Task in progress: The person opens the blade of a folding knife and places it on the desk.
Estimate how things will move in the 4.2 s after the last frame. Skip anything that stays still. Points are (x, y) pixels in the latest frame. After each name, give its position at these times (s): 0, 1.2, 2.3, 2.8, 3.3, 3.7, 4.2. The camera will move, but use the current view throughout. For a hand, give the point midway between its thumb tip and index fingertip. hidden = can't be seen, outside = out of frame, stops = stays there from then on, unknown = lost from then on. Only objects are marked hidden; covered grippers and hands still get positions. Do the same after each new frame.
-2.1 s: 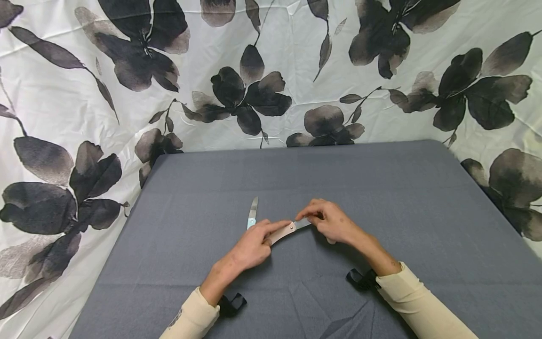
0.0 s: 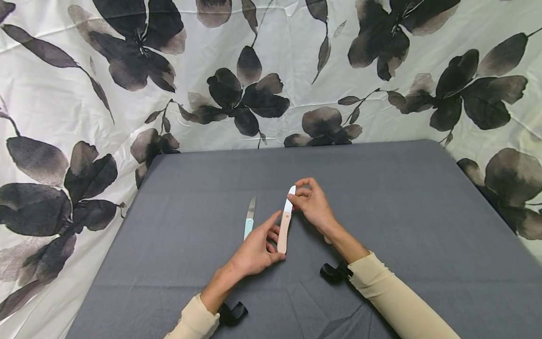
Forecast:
pink folding knife: (285, 221) (274, 237) (275, 225) (283, 222) stops
left hand: (290, 234) (286, 243) (287, 240) (293, 231) (307, 229) (315, 234) (321, 236)
right hand: (298, 191) (289, 202) (290, 205) (301, 197) (315, 196) (327, 200) (331, 205)

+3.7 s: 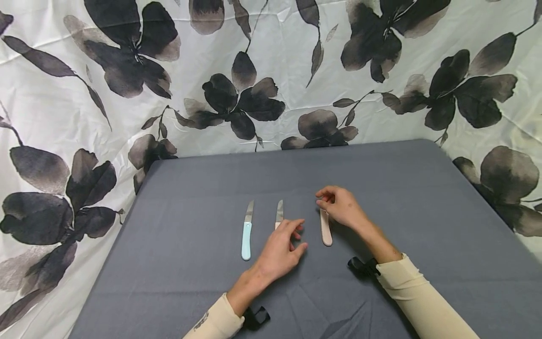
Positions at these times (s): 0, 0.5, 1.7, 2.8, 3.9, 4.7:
pink folding knife: (325, 227) (325, 227) (317, 244) (315, 224) (330, 243) (332, 240)
left hand: (312, 233) (319, 235) (327, 244) (326, 231) (323, 218) (322, 211)
right hand: (324, 199) (328, 204) (330, 217) (326, 208) (329, 209) (328, 214)

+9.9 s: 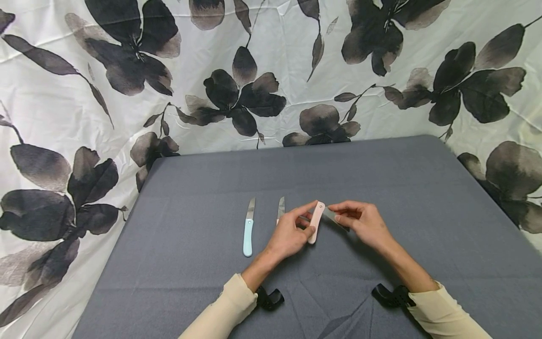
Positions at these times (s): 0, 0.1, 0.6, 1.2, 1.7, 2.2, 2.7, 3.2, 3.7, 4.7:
pink folding knife: (318, 215) (318, 215) (318, 215) (317, 215) (320, 216) (322, 219) (321, 219) (323, 218) (323, 221) (319, 240)
left hand: (323, 215) (323, 216) (324, 217) (322, 218) (324, 220) (325, 223) (323, 223) (324, 222) (324, 224) (319, 244)
right hand: (338, 213) (338, 213) (340, 212) (339, 210) (341, 211) (344, 213) (343, 211) (344, 209) (343, 210) (339, 230)

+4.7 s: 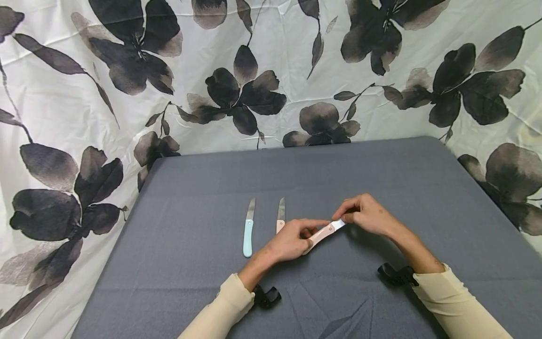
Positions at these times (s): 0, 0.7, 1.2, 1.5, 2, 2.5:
pink folding knife: (326, 231) (329, 234) (328, 217) (327, 211) stops
left hand: (327, 235) (330, 236) (331, 224) (332, 219) (334, 223) (334, 224)
right hand: (345, 220) (345, 215) (339, 190) (338, 183) (336, 182) (333, 186)

